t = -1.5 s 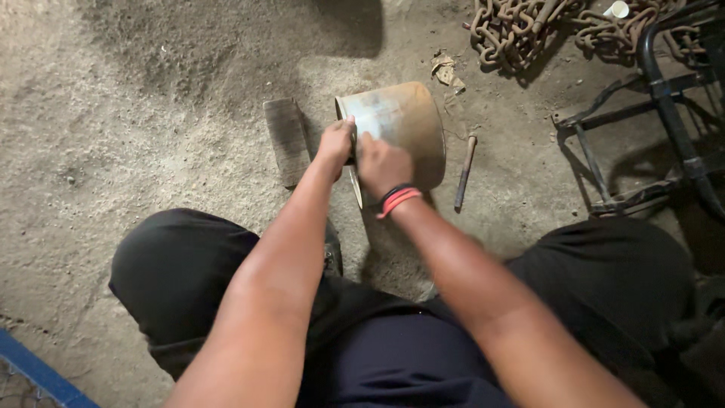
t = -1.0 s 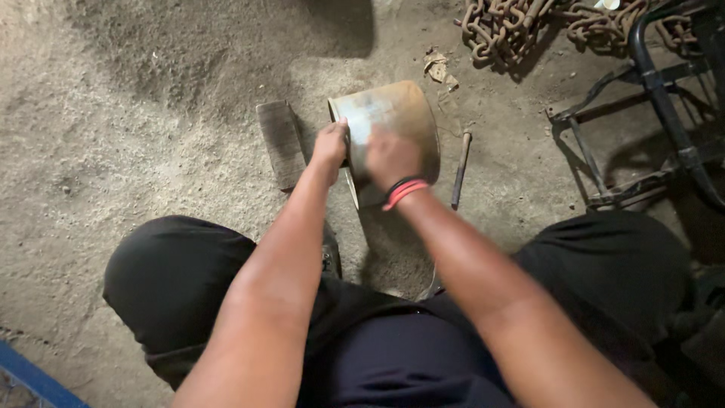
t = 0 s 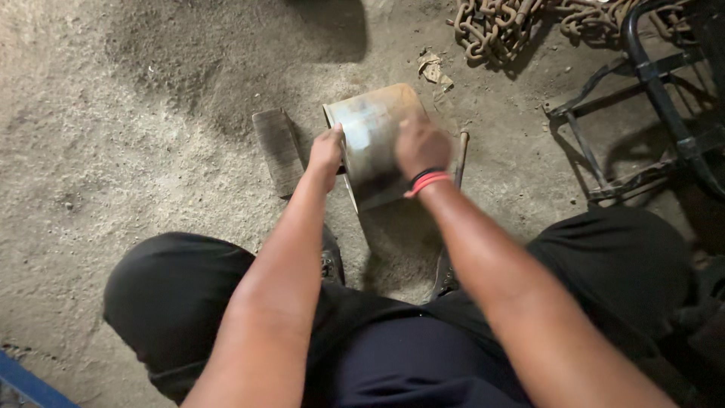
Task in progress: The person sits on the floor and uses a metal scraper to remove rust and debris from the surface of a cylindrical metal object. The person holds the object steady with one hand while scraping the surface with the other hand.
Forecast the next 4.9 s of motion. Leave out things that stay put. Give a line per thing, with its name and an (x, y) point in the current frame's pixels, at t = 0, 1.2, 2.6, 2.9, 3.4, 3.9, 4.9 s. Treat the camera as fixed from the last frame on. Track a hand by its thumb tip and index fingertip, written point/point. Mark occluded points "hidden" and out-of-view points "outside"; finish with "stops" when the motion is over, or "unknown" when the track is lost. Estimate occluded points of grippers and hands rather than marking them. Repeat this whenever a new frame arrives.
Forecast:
small scraper: hidden hidden (350, 176) (341, 122) (341, 174) (343, 177) (345, 185)
left hand: (338, 126)/(346, 131) (340, 127)/(347, 138) (330, 116)/(350, 126) (340, 121)/(353, 137) (327, 112)/(346, 124) (326, 110)/(348, 117) (333, 114)/(352, 129)
right hand: (405, 122)/(410, 123) (370, 146)/(371, 146) (354, 171)/(350, 162) (339, 119)/(345, 120) (344, 172)/(342, 164) (343, 176)/(340, 165) (352, 166)/(345, 157)

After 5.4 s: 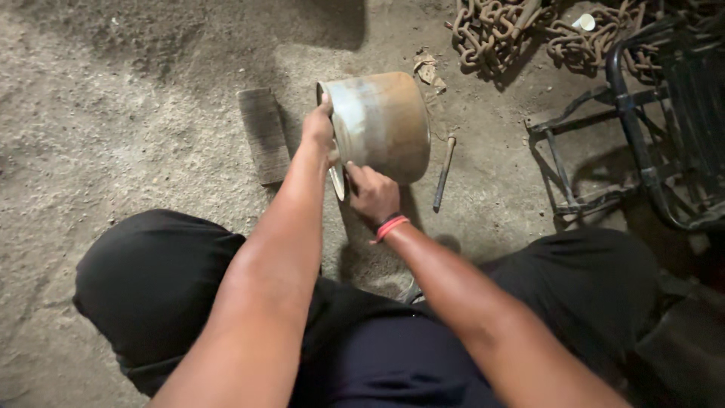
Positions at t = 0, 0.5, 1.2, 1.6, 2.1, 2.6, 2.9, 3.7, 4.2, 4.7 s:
small scraper: (348, 179) hidden hidden hidden (342, 174) (345, 135) (349, 142) (340, 116) (341, 144) (342, 173)
left hand: (326, 95)/(347, 104) (331, 99)/(341, 123) (328, 96)/(343, 115) (328, 97)/(345, 112) (321, 96)/(342, 104) (323, 94)/(343, 107) (328, 101)/(343, 118) (328, 102)/(343, 116) (327, 96)/(348, 108) (325, 95)/(344, 106)
right hand: (348, 177)/(347, 163) (345, 139)/(345, 135) (347, 135)/(345, 134) (348, 146)/(347, 141) (344, 174)/(339, 154) (340, 138)/(347, 130) (349, 142)/(348, 138) (340, 114)/(342, 112) (342, 148)/(342, 147) (342, 171)/(344, 168)

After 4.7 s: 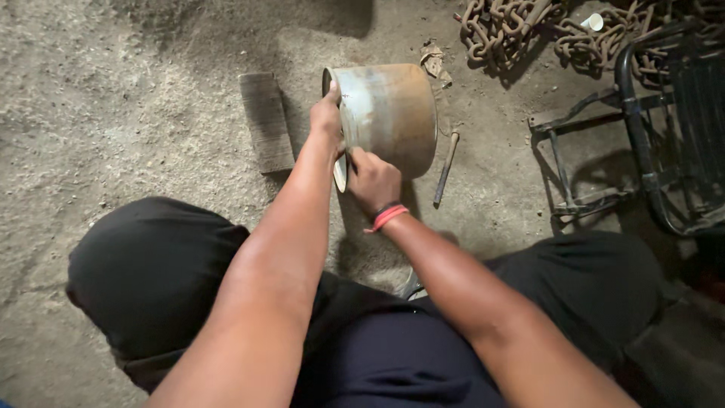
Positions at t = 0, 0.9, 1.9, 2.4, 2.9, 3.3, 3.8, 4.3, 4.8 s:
right hand: (351, 162)/(353, 159) (354, 133)/(351, 126) (393, 112)/(393, 109) (372, 117)/(372, 120) (364, 118)/(364, 118) (387, 108)/(389, 109) (385, 98)/(385, 102) (392, 105)/(393, 105) (383, 102)/(384, 102)

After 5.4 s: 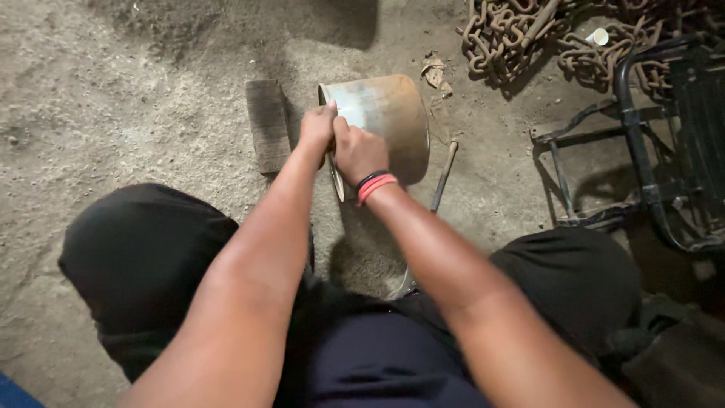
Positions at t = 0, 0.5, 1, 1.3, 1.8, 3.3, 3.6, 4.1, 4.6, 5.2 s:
rusty metal cylinder: (377, 133) (378, 129) (376, 130) (374, 131) (374, 132) (362, 120) (359, 116) (361, 119) (356, 127) (362, 136)
left hand: (333, 99)/(337, 112) (330, 100)/(337, 115) (329, 100)/(336, 116) (330, 98)/(337, 114) (331, 94)/(332, 111) (324, 110)/(331, 133) (332, 111)/(334, 124) (329, 113)/(334, 121) (321, 118)/(335, 128) (329, 110)/(334, 127)
right hand: (345, 130)/(346, 126) (348, 129)/(348, 129) (350, 120)/(351, 115) (420, 99)/(425, 95) (432, 108)/(438, 102) (403, 112)/(413, 107) (407, 110)/(418, 105) (407, 112)/(417, 104) (398, 121)/(409, 109) (369, 135)/(374, 132)

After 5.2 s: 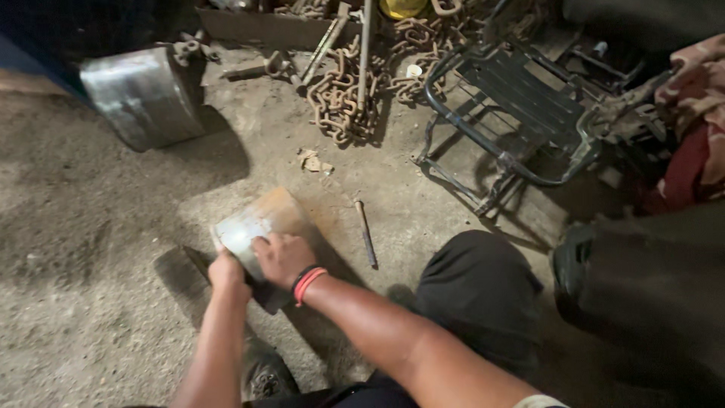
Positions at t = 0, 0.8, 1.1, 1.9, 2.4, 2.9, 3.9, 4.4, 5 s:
rusty metal cylinder: (266, 244) (270, 234) (281, 237) (277, 234) stops
left hand: (221, 242)/(238, 250) (221, 237)/(244, 239) (226, 234)/(246, 249) (223, 227)/(247, 243) (223, 224)/(246, 244) (221, 225)/(243, 244) (219, 226)/(243, 241) (216, 228)/(246, 230) (216, 224)/(239, 242)
right hand: (255, 253)/(259, 247) (247, 243)/(251, 240) (285, 202)/(292, 200) (242, 254)/(245, 253) (243, 255)/(247, 256) (251, 250)/(254, 247) (263, 225)/(269, 225) (265, 220)/(270, 214) (253, 226)/(258, 220)

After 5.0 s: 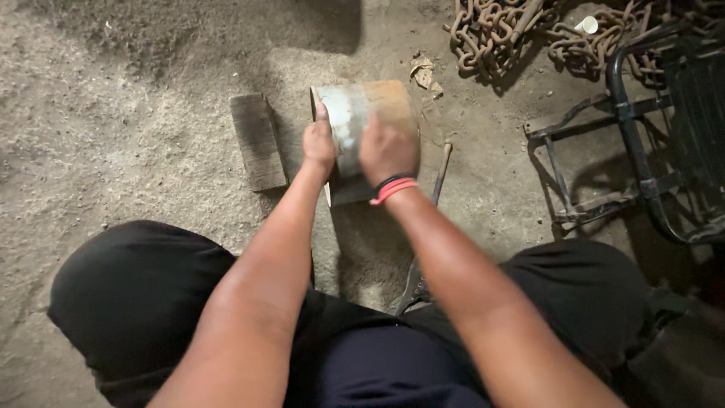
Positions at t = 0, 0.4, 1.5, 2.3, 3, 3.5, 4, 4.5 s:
left hand: (321, 107)/(331, 136) (326, 111)/(332, 137) (328, 112)/(336, 137) (327, 114)/(336, 142) (327, 113)/(336, 140) (329, 115)/(337, 143) stops
right hand: (368, 126)/(373, 122) (419, 113)/(424, 111) (392, 108)/(396, 107) (409, 111)/(421, 98) (394, 104)/(398, 97) (401, 97)/(408, 104) (395, 96)/(400, 100) (394, 93)/(394, 103)

